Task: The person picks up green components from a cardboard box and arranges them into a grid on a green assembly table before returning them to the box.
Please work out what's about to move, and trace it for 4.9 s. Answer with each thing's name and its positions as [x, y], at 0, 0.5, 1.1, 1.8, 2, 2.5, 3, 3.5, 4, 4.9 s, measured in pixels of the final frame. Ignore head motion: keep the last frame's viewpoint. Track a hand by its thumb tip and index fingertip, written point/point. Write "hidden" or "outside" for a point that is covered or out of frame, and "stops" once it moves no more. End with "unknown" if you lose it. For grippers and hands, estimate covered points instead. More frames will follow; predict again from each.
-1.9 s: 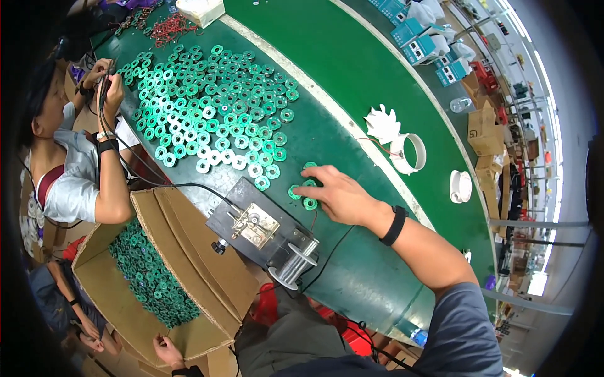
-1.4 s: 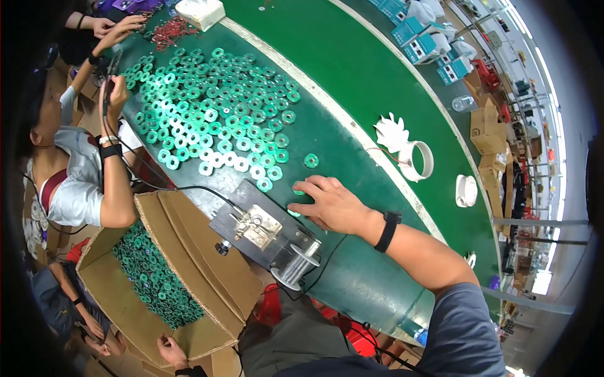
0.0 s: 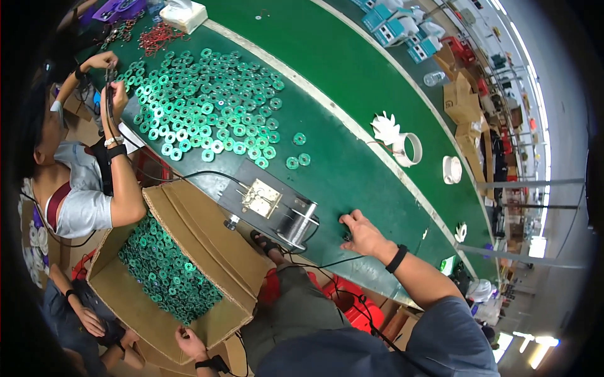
green ring circuit board: [347, 236] [385, 212] [381, 211] [376, 210] stops
bunch of green ring circuit boards: [299, 155] [299, 155] [294, 152] [342, 302] [249, 329] [166, 243] hidden hidden hidden hidden
left hand: [185, 329]/[180, 327] [184, 325]/[180, 324] [184, 328]/[179, 327] [190, 333]/[179, 328] [195, 332]/[184, 327] [198, 330]/[188, 325] [199, 330]/[189, 324] [192, 332]/[182, 325] [205, 316]/[197, 312] [206, 318]/[198, 315]
right hand: [344, 245]/[342, 219] [372, 216]/[376, 208] [301, 168]/[286, 149] [338, 321]/[320, 311] [246, 347]/[227, 338] [168, 258]/[159, 251] [172, 270]/[154, 257] [359, 306]/[349, 281] [279, 156]/[264, 133] [284, 160]/[274, 132]

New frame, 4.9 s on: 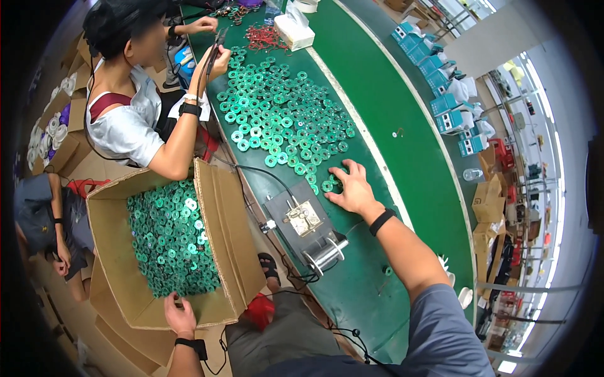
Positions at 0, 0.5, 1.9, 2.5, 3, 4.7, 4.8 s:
left hand: [182, 300]/[175, 293] [182, 300]/[175, 294] [183, 300]/[177, 296] [185, 299]/[178, 298] [184, 300]/[177, 295] [176, 312]/[169, 298] [176, 313]/[169, 299]
right hand: [328, 197]/[330, 170] [335, 193]/[337, 165] [338, 191]/[338, 161] [337, 188]/[334, 170] [352, 183]/[347, 172] [177, 238]/[170, 218] [176, 249]/[168, 228]

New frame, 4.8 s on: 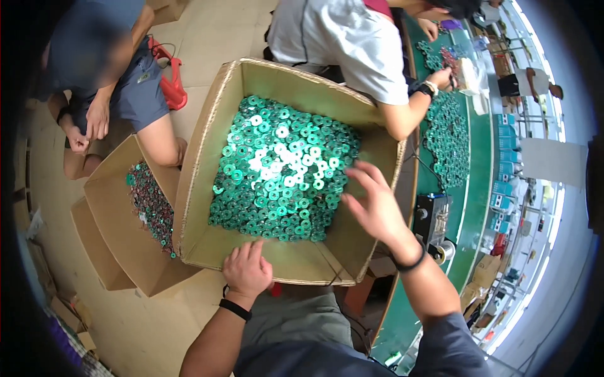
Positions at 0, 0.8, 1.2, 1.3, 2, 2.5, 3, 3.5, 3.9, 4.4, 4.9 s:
bunch of green ring circuit boards: hidden hidden hidden hidden hidden hidden hidden hidden hidden [464, 181] [457, 165]
left hand: [262, 258]/[261, 239] [287, 245]/[280, 216] [292, 179]/[275, 193] [291, 175]/[276, 191] [308, 195]/[303, 190] [308, 197]/[306, 195] [320, 179]/[313, 175] [311, 176]/[304, 175] [301, 175]/[293, 172] [313, 268]/[307, 257] [298, 274]/[291, 264]
right hand: [348, 197]/[351, 171] [435, 282]/[435, 275] [417, 276]/[415, 273] [419, 275]/[415, 274] [418, 273]/[414, 276] [418, 276]/[413, 274] [422, 271]/[415, 271] [416, 274]/[412, 275] [410, 274]/[405, 272] [457, 212]/[461, 205] [455, 176]/[458, 154]

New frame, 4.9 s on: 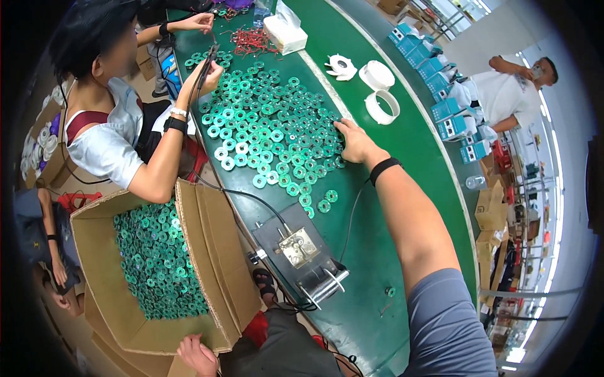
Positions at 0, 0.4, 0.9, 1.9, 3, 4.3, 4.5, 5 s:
bunch of green ring circuit boards: [338, 139] [343, 142] [347, 145] [393, 251] [167, 284] hidden hidden hidden
left hand: [203, 343]/[198, 336] [205, 343]/[199, 337] [206, 343]/[200, 338] [213, 347]/[207, 336] [143, 328]/[135, 318] [180, 332]/[176, 322] [174, 330]/[171, 320] [173, 333]/[170, 323]
right hand: [347, 152]/[335, 123] [350, 154]/[340, 131] [348, 156]/[343, 136] [406, 253]/[401, 236] [177, 288]/[172, 284] [378, 324]/[380, 307] [379, 252]/[383, 231] [335, 172]/[330, 142]

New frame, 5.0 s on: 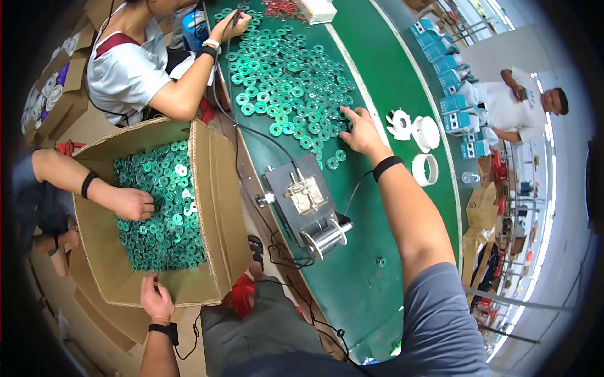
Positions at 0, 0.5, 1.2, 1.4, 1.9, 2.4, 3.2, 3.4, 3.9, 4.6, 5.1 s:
bunch of green ring circuit boards: [345, 123] [345, 125] [370, 155] [384, 177] outside [87, 215] [117, 186] hidden hidden hidden hidden
bunch of green ring circuit boards: hidden hidden hidden hidden hidden hidden hidden hidden [310, 163] [336, 149] [328, 144]
left hand: [158, 286]/[156, 275] [160, 287]/[158, 277] [164, 285]/[160, 274] [166, 285]/[161, 274] [168, 287]/[159, 271] [145, 286]/[138, 272] [146, 283]/[140, 272] [152, 285]/[146, 273] [185, 283]/[179, 271] [179, 289]/[176, 278] [181, 291]/[178, 280]
right hand: [343, 136]/[342, 107] [342, 141]/[344, 112] [370, 166]/[368, 143] [385, 186]/[385, 162] outside/[274, 360] [110, 222]/[98, 203] [137, 193]/[120, 169] [126, 233]/[111, 204] [370, 314]/[369, 282] [331, 169]/[339, 140] [332, 166]/[333, 128]

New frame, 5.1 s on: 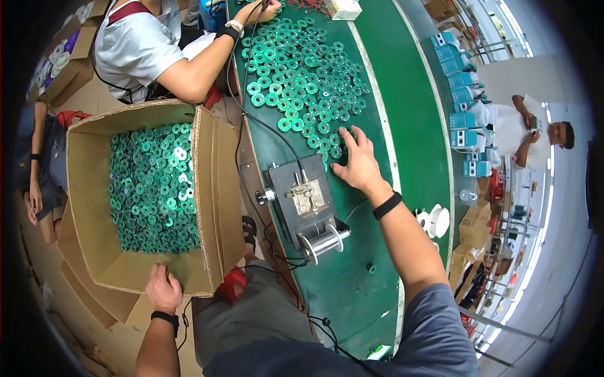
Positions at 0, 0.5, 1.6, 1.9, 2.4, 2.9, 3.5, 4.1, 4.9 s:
bunch of green ring circuit boards: [337, 146] [339, 146] [352, 152] [353, 151] [363, 155] [324, 336] [130, 250] [167, 220] hidden
left hand: [169, 277]/[167, 265] [170, 277]/[167, 265] [171, 277]/[168, 266] [171, 277]/[168, 266] [172, 276]/[169, 267] [182, 269]/[175, 254] [129, 267]/[122, 251] stops
right hand: [336, 167]/[343, 129] [336, 160]/[336, 130] [353, 166]/[348, 149] [355, 165]/[349, 148] [366, 168]/[363, 150] [383, 316]/[372, 298] [165, 260]/[150, 243] [190, 228]/[183, 216] [212, 318]/[209, 304]

